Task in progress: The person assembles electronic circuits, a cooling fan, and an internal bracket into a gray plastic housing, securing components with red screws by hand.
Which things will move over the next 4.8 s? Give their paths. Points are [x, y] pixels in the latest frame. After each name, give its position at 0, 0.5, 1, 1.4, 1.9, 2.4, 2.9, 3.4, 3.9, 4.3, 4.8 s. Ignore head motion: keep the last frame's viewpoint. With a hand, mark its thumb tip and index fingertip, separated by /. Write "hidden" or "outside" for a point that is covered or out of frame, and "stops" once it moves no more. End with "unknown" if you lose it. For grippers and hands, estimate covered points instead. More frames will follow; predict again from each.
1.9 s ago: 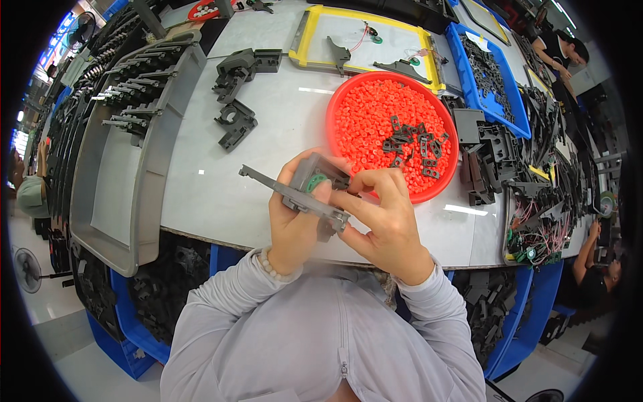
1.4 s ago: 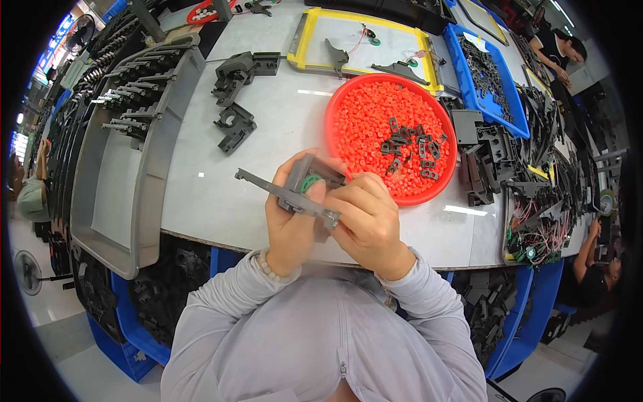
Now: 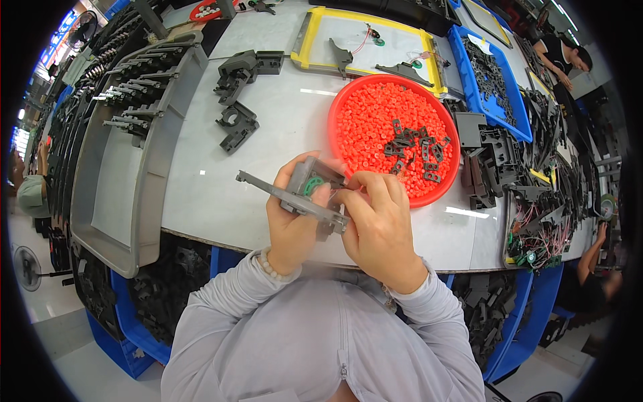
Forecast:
gray housing assembly with rail and green speaker: [313, 195] [316, 192] [317, 192] [311, 187] [314, 190] [325, 202] [324, 202] [328, 203] [338, 211] [339, 215] [341, 219]
flat gray housing cover: hidden hidden hidden hidden hidden hidden hidden [504, 176] [516, 152] [447, 229] [437, 228]
left hand: [322, 184]/[314, 151] [321, 184]/[319, 152] [325, 184]/[320, 153] [318, 180]/[312, 149] [321, 182]/[314, 154] [309, 179]/[336, 161] [313, 183]/[333, 166] [322, 182]/[337, 164] [337, 197]/[350, 173] [312, 179]/[356, 178] [273, 179]/[354, 177]
right hand: [350, 214]/[344, 198] [357, 214]/[351, 201] [361, 219]/[347, 202] [342, 238]/[319, 204] [343, 235]/[324, 201] [339, 204]/[341, 178] [342, 206]/[345, 182] [502, 180]/[514, 172] [531, 154]/[535, 148] [471, 229]/[471, 222] [450, 228]/[462, 212]

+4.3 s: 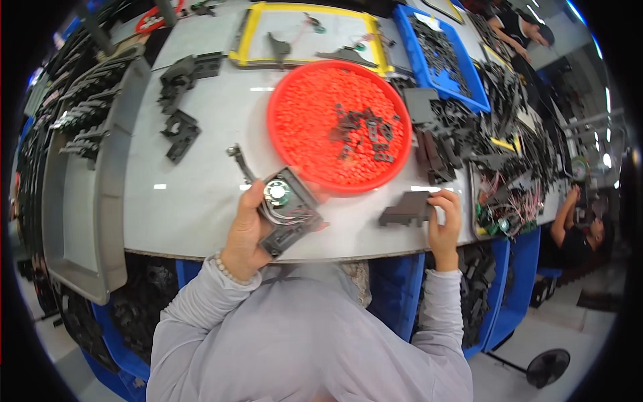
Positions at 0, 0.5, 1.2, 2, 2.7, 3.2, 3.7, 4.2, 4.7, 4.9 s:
gray housing assembly with rail and green speaker: [286, 209] [290, 213] [296, 210] [302, 209] [274, 209] [266, 209] [265, 208] [261, 202] [258, 201] [256, 206]
flat gray housing cover: [409, 209] [398, 209] [349, 222] [306, 224] [278, 207] [273, 208] [270, 208] [267, 200] [265, 200] [262, 205]
left hand: [252, 175]/[300, 168] [215, 181]/[299, 167] [215, 198]/[296, 163] [232, 226]/[290, 168] [201, 208]/[270, 162] [197, 211]/[264, 165] [195, 208]/[258, 164] [219, 189]/[257, 156] [232, 193]/[254, 149] [222, 198]/[255, 154]
right hand: [434, 207]/[433, 199] [412, 208]/[422, 190] [348, 243]/[354, 188] [308, 240]/[295, 186] [286, 266]/[316, 176] [286, 266]/[311, 185] [286, 265]/[312, 186] [280, 253]/[305, 178] [292, 218]/[293, 177] [279, 214]/[276, 194]

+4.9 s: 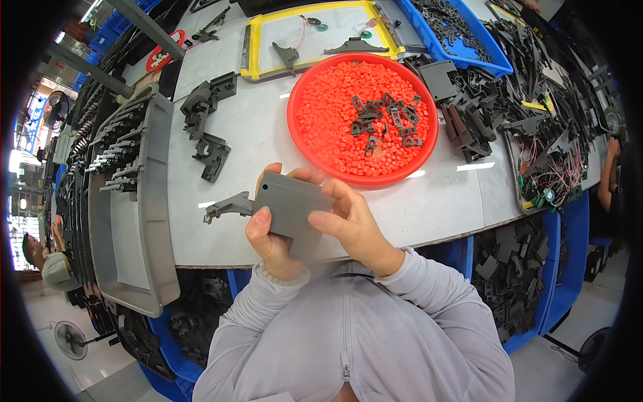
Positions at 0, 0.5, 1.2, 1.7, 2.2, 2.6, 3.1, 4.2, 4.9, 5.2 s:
gray housing assembly with rail and green speaker: [286, 211] [284, 177] [75, 238] [131, 189] [123, 193] stops
flat gray housing cover: [293, 209] [292, 167] [92, 216] [147, 184] hidden hidden hidden hidden hidden hidden
open gray plastic housing: [212, 157] [212, 157] [212, 157] [212, 157] [212, 157] [212, 157] [220, 153] [247, 131] [283, 152] [253, 139]
gray rail bracket with wired circuit: [286, 55] [286, 55] [286, 55] [286, 55] [286, 55] [286, 55] [298, 46] [325, 111] [355, 177] [443, 156]
left hand: [252, 209]/[279, 163] [246, 179]/[286, 156] [91, 224]/[86, 218] [132, 185]/[122, 177] [117, 210]/[108, 203] [225, 211]/[204, 188] [234, 176]/[224, 171] [242, 139]/[246, 119] [290, 171]/[287, 149] [264, 162]/[262, 143]
right hand: [309, 215]/[308, 197] [289, 217]/[310, 167] [342, 220]/[333, 195] [353, 212]/[348, 194] [358, 207]/[353, 185] [303, 81]/[304, 51] [307, 51]/[307, 45] [350, 137]/[329, 117] [344, 177]/[336, 165] [455, 174]/[422, 196]

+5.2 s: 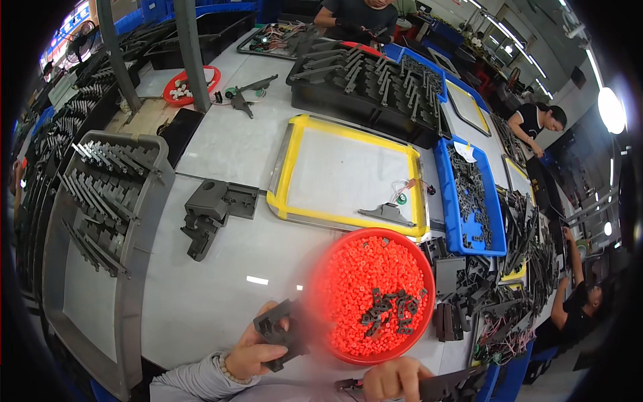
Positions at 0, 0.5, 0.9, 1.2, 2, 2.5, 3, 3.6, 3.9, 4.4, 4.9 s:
open gray plastic housing: [283, 334] [295, 334] [304, 330] [304, 337] [303, 354] [290, 364] [291, 358] [299, 359] [314, 383] outside outside
gray rail bracket with wired circuit: [438, 385] [412, 365] [418, 365] [421, 365] [464, 388] [591, 314] [436, 338] [345, 361] [345, 383] outside outside
left hand: [285, 349]/[282, 322] [285, 348]/[299, 336] [299, 358]/[310, 329] [301, 372]/[306, 329] [301, 379]/[321, 327] [300, 377]/[320, 323] [296, 383]/[315, 325] [312, 387]/[320, 321] outside/[335, 338] outside/[346, 365] outside/[348, 385]
right hand: [440, 391]/outside [401, 375]/[382, 401] [410, 388]/[394, 401] [411, 381]/[392, 396] [495, 374]/[492, 382] [597, 315]/[599, 309] [434, 340]/[418, 357] [348, 372]/[337, 359] [345, 388]/[348, 375] outside/[359, 400] outside

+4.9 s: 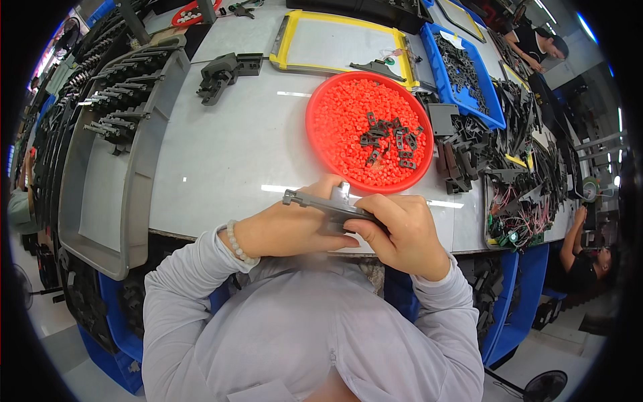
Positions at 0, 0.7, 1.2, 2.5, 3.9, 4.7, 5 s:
open gray plastic housing: [336, 213] [299, 195] [296, 193] [312, 200] [317, 210] [314, 210] [309, 210]
gray rail bracket with wired circuit: [337, 209] [303, 177] [282, 145] [312, 193] [314, 214] stops
small gray button holder: hidden hidden [370, 136] [348, 171] [355, 190] [352, 188] [347, 188]
small red button: hidden hidden hidden [367, 160] [358, 190] [351, 189] [346, 189]
left hand: [346, 248]/[351, 197] [322, 220]/[319, 153] [286, 178]/[321, 152] [326, 216]/[335, 178] [324, 244]/[344, 198] [318, 240]/[339, 197] [315, 240]/[335, 196]
right hand: [348, 227]/[359, 215] [414, 149]/[398, 146] [376, 135]/[373, 127] [366, 160]/[363, 164] [368, 196]/[370, 187] [379, 171]/[377, 159] [361, 158]/[360, 152]

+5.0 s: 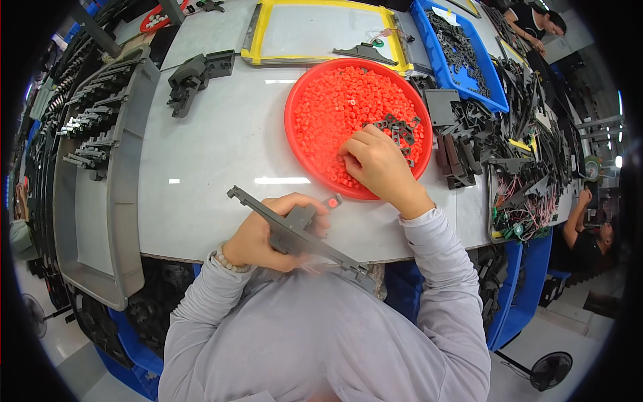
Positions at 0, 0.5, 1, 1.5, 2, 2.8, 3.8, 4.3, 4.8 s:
open gray plastic housing: [293, 229] [295, 233] [294, 237] [291, 230] [280, 215] [285, 215] [274, 206] [275, 211] [268, 197]
gray rail bracket with wired circuit: [294, 232] [291, 236] [285, 244] [274, 230] [256, 242] [272, 240] [241, 197] [242, 197] [246, 185]
small gray button holder: [334, 201] [341, 208] [333, 216] [334, 215] [312, 223] [311, 215] [305, 212] [308, 230] [297, 201]
small red button: [333, 202] [339, 209] hidden hidden hidden [311, 214] [300, 211] [304, 228] [293, 201]
small red button: [343, 154] [345, 188] [331, 212] [333, 212] [320, 223] [317, 216] [310, 213] [314, 232] [302, 201]
left hand: [303, 261]/[321, 210] [305, 267]/[326, 216] [301, 271]/[327, 224] [300, 266]/[323, 211] [309, 265]/[296, 173] [312, 259]/[305, 171] [257, 230]/[282, 145] [264, 244]/[296, 148] [281, 197]/[272, 142]
right hand: [349, 159]/[347, 152] [353, 198]/[349, 186] [341, 225]/[337, 215] [343, 226]/[335, 211] [334, 234]/[326, 225] [328, 227]/[324, 216] [325, 228]/[326, 196] [317, 258]/[294, 260] [335, 227]/[326, 225]

